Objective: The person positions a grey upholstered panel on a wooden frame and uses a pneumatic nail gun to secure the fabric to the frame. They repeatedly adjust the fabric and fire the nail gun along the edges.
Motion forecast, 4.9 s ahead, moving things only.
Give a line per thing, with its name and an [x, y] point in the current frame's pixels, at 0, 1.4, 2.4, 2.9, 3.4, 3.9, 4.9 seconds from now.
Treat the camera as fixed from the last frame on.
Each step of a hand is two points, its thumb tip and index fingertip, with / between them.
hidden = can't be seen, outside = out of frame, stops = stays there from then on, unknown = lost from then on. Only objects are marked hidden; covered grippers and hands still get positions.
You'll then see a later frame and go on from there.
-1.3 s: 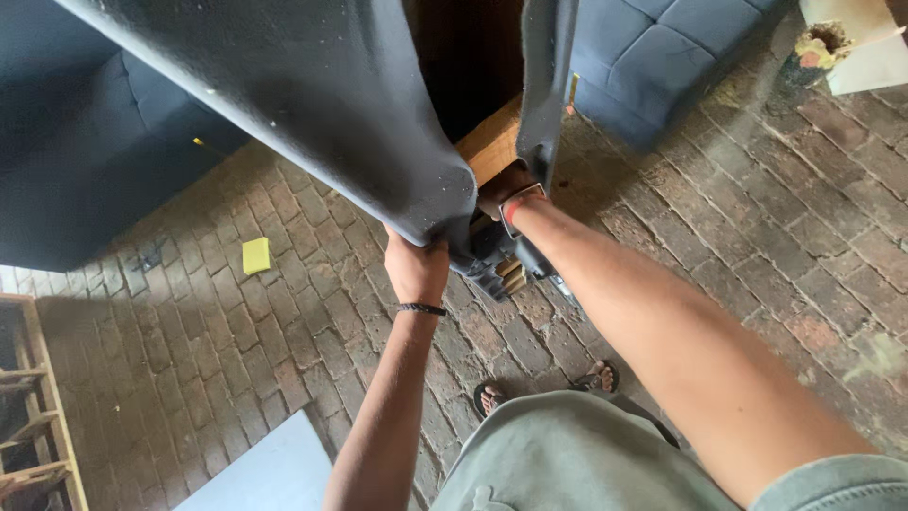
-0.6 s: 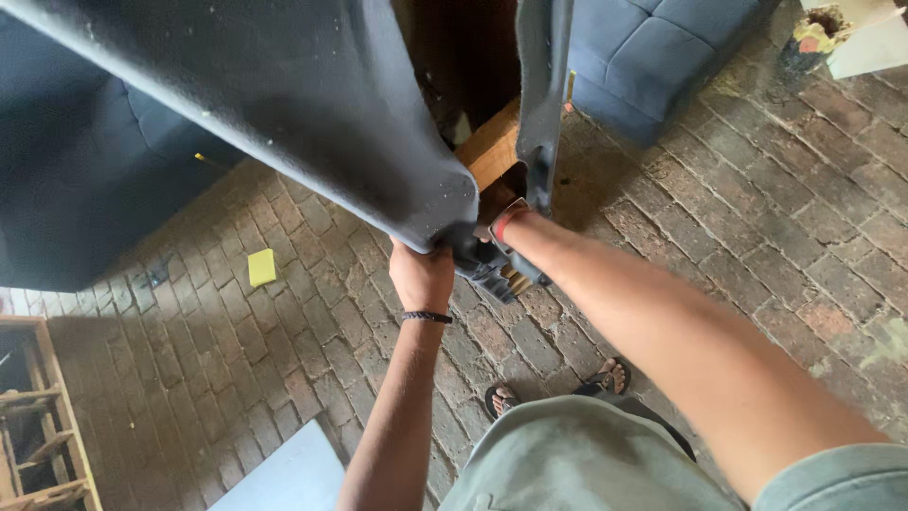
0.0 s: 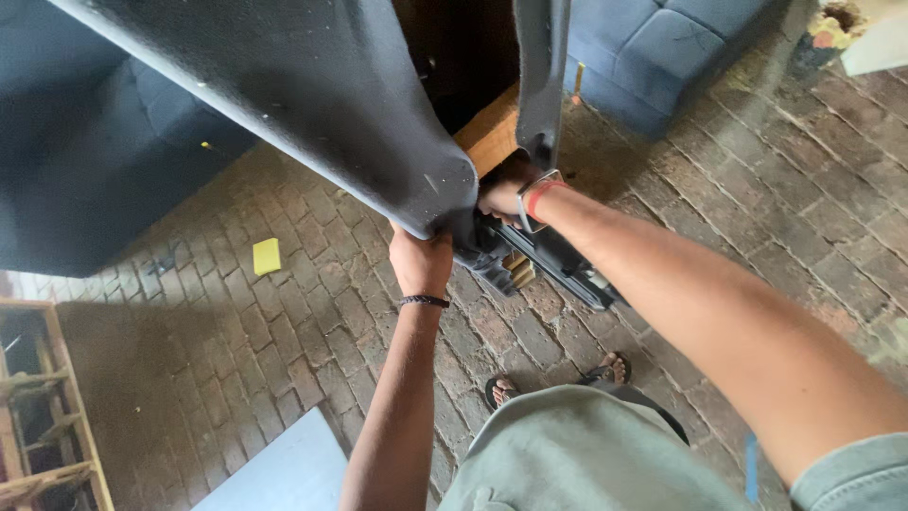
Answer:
black pneumatic nail gun: [536, 244] [554, 231] [878, 402] outside outside outside hidden
grey upholstered wooden panel: [390, 99] [411, 126] [302, 98] stops
left hand: [441, 228]/[408, 206] [441, 230]/[373, 190] [626, 336]/[611, 287] [814, 334]/[819, 323] outside outside [686, 324]/[648, 295]
right hand: [477, 209]/[486, 218] [535, 242]/[543, 247] [835, 393]/[838, 393] outside outside outside [804, 299]/[774, 270]

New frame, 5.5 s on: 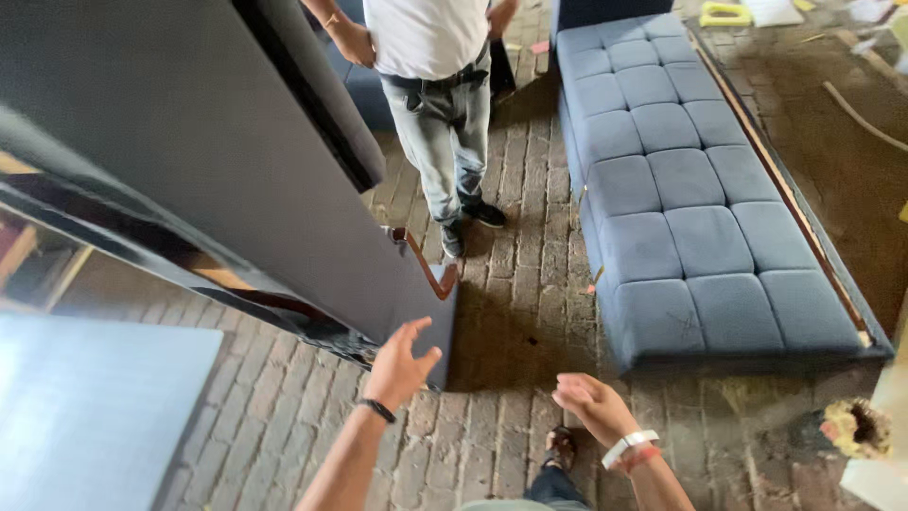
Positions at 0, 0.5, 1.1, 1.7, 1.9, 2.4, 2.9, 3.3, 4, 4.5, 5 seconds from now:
grey upholstered wooden panel: [199, 170] [199, 170] [211, 182] [223, 185] [244, 190] [242, 192] [246, 186] [270, 213] [271, 238] [199, 182] [146, 132]
left hand: [435, 348]/[425, 319] [327, 263]/[316, 241] [281, 234]/[222, 241] [287, 233]/[235, 244] [282, 232]/[232, 244] [304, 227]/[257, 238] [338, 250]/[289, 223] [345, 240]/[289, 206] [330, 268]/[276, 218] [327, 338]/[285, 277] [309, 387]/[280, 317]
right hand: [560, 396]/[561, 381] [530, 334]/[526, 327] [464, 355]/[453, 325] [482, 345]/[457, 311] [494, 416]/[475, 385] [503, 403]/[497, 369] outside/[464, 474] outside outside/[483, 489] outside/[380, 433] outside

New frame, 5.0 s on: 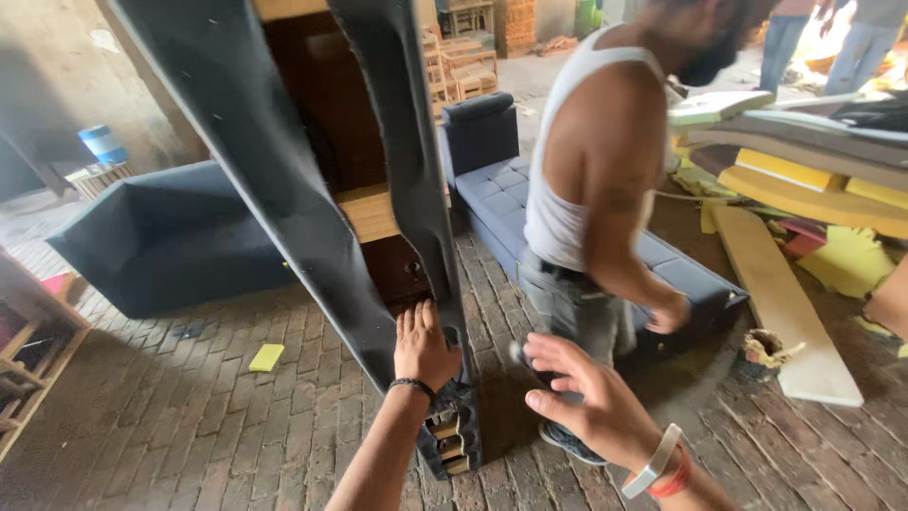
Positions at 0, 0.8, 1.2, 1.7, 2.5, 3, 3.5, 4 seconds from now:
grey upholstered wooden panel: [355, 199] [274, 80] [335, 176] [394, 218] [370, 229] [430, 225] stops
left hand: [451, 344]/[426, 298] [240, 161]/[150, 55] [345, 255]/[309, 148] [386, 166]/[364, 104] [311, 186]/[316, 180] [632, 318]/[612, 286] [679, 244]/[685, 223] [697, 233]/[704, 207]
right hand: [532, 398]/[531, 337] [327, 103]/outside [354, 84]/outside [441, 376]/[465, 313] [591, 481]/[594, 459] [636, 321]/[617, 320] [708, 240]/[683, 251] [711, 235]/[695, 245]

